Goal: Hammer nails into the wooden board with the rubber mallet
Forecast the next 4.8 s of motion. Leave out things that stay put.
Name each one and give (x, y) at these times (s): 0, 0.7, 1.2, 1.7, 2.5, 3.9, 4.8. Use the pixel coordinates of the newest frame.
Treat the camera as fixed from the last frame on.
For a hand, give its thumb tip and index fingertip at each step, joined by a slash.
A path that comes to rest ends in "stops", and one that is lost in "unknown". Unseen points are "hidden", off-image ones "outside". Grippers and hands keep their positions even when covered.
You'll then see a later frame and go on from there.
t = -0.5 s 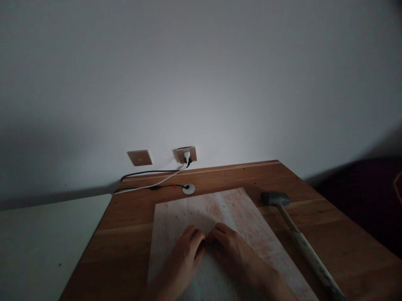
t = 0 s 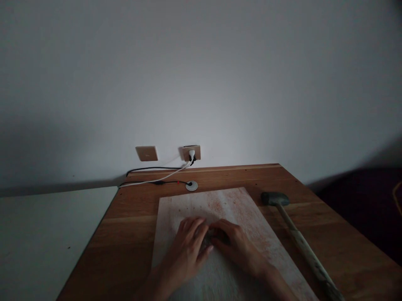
rubber mallet: (291, 226) (291, 226) (291, 226) (291, 226) (291, 226) (261, 217) (255, 219)
bunch of metal nails: (207, 240) (202, 241) (198, 242) stops
left hand: (208, 247)/(210, 230) (199, 249)/(205, 233) (223, 211)/(228, 207) (226, 201)/(232, 200) (228, 208)/(236, 206) (228, 207)/(232, 206) (225, 205)/(232, 206)
right hand: (216, 241)/(206, 234) (210, 235)/(205, 238) (233, 199)/(233, 202) (233, 203)/(232, 205) (230, 204)/(233, 207) (260, 217)/(253, 208) (253, 219)/(244, 212)

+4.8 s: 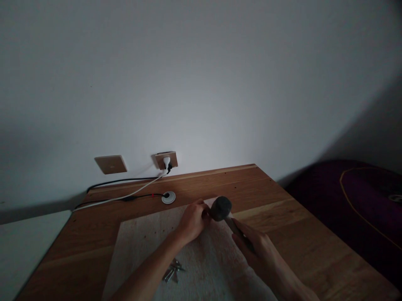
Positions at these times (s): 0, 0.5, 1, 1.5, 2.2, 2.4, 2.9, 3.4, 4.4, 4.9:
rubber mallet: (236, 231) (239, 231) (239, 233) (251, 237) (248, 236) (248, 236) (246, 237) (243, 239) (239, 236) (232, 234)
left hand: (206, 217)/(213, 218) (207, 219)/(213, 218) (208, 219)/(211, 215) (175, 268)/(181, 269) (180, 271)/(183, 275) (177, 261)/(182, 268) (197, 219)/(201, 218) stops
right hand: (234, 233)/(224, 224) (236, 233)/(227, 223) (237, 236)/(229, 225) (252, 242)/(244, 230) (248, 240)/(241, 227) (248, 245)/(241, 234) unknown

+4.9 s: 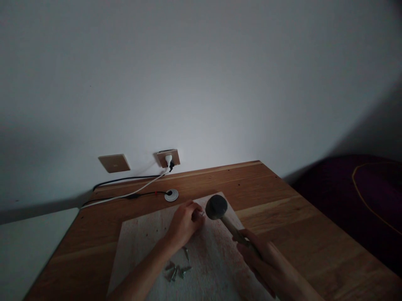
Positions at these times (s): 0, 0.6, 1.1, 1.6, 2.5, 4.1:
rubber mallet: (234, 232) (225, 233) (224, 233) (223, 233) (225, 231) (242, 230)
left hand: (200, 218)/(203, 215) (195, 220)/(201, 220) (195, 220)/(200, 217) (193, 218)/(200, 219) (193, 218)/(199, 219) (183, 249)/(187, 252)
right hand: (238, 241)/(233, 241) (230, 242)/(226, 246) (227, 241)/(224, 241) (224, 243)/(222, 245) (226, 241)/(222, 240) (249, 245)/(241, 237)

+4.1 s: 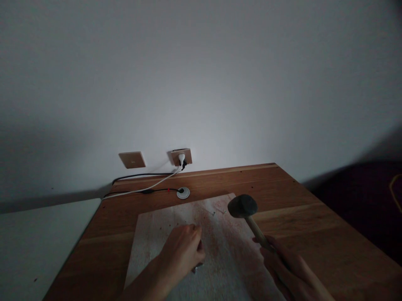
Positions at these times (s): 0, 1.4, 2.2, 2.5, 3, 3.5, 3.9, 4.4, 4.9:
rubber mallet: (258, 232) (257, 235) (227, 230) (225, 232) (226, 232) (225, 233) (227, 232) (225, 234) (231, 230)
left hand: (195, 245)/(199, 248) (203, 215)/(207, 217) (202, 219)/(205, 206) (203, 219)/(205, 201) (202, 219)/(203, 199) (201, 220)/(203, 197) (203, 219)/(204, 199) (201, 219)/(205, 200) (203, 219)/(206, 203)
right hand: (265, 247)/(256, 239) (263, 250)/(256, 240) (232, 237)/(228, 232) (230, 241)/(228, 235) (228, 241)/(226, 236) (229, 241)/(227, 235) (228, 239)/(225, 237) (226, 242)/(223, 241) (230, 238)/(226, 237)

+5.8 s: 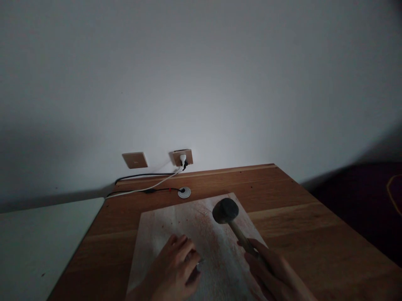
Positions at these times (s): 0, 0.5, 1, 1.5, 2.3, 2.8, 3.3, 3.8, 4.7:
rubber mallet: (237, 232) (242, 235) (240, 235) (239, 235) (237, 233) (221, 228) (221, 224) (217, 229) (216, 230)
metal nail: (191, 238) (188, 228) (194, 215) (195, 215) (195, 215) (195, 215) (195, 216) hidden hidden
left hand: (198, 269)/(199, 266) (186, 231)/(190, 234) (193, 216)/(199, 217) (194, 216)/(200, 218) (194, 217)/(197, 218) (193, 218)/(197, 213) (195, 218)/(194, 204) (192, 221)/(194, 201) (191, 220)/(195, 201)

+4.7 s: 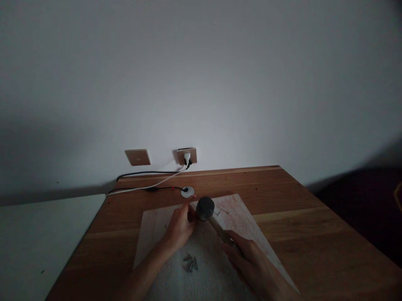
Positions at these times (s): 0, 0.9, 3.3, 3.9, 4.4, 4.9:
rubber mallet: (221, 232) (222, 232) hidden hidden (219, 235) (208, 233)
left hand: (194, 220)/(198, 201) (195, 220)/(198, 202) (186, 222)/(191, 222) (183, 220)/(191, 227) (189, 221)/(192, 208) (186, 223)/(189, 206)

